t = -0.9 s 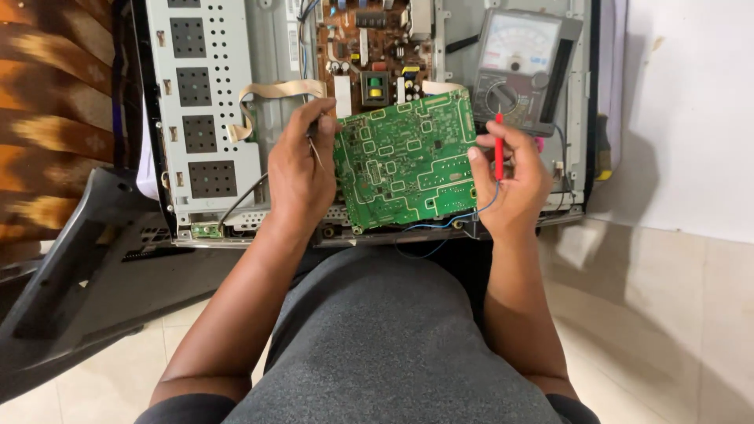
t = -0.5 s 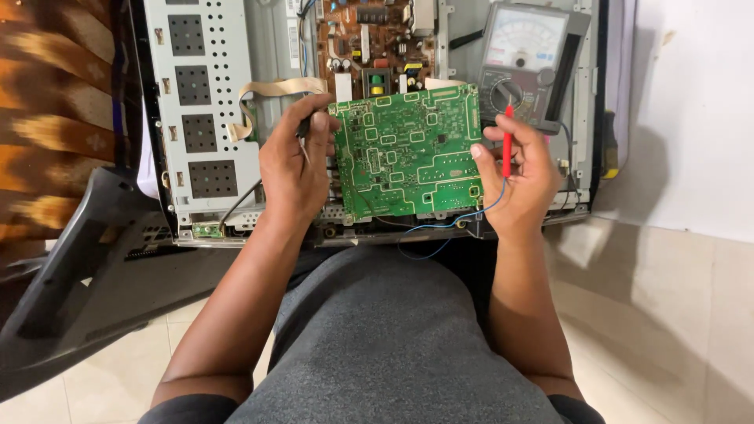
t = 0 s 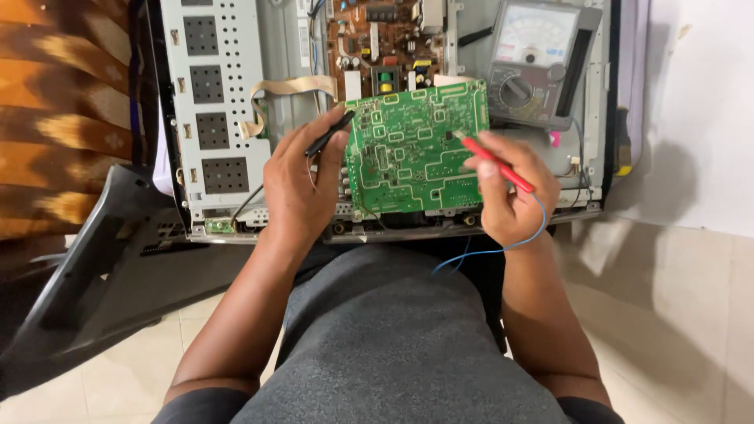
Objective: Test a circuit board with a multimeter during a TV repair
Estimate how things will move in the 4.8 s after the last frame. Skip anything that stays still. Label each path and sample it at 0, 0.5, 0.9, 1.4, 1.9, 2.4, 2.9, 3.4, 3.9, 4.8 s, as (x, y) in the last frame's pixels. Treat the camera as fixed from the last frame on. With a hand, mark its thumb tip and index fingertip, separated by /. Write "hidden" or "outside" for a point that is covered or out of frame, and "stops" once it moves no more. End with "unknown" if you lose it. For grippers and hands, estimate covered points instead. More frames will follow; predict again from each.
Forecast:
red multimeter probe: (497, 164) (427, 188) (427, 188) (427, 186) (430, 193) (431, 193) (430, 187) (429, 188) stops
black multimeter probe: (330, 133) (342, 184) (341, 184) (323, 173) (344, 179) (344, 184) stops
left hand: (343, 135)/(344, 113) (369, 185)/(364, 169) (368, 187)/(365, 172) (355, 172)/(353, 163) (365, 180)/(367, 171) (362, 185)/(366, 171) (363, 187)/(365, 175) (364, 187)/(364, 172) (365, 187)/(367, 175) (358, 191)/(363, 180)
right hand: (484, 164)/(480, 145) (404, 185)/(404, 177) (407, 185)/(407, 181) (408, 173)/(417, 190) (409, 185)/(405, 184) (405, 183)/(404, 180) (409, 182)/(408, 179) (409, 183)/(408, 180) (405, 185)/(403, 182) (400, 189)/(398, 186)

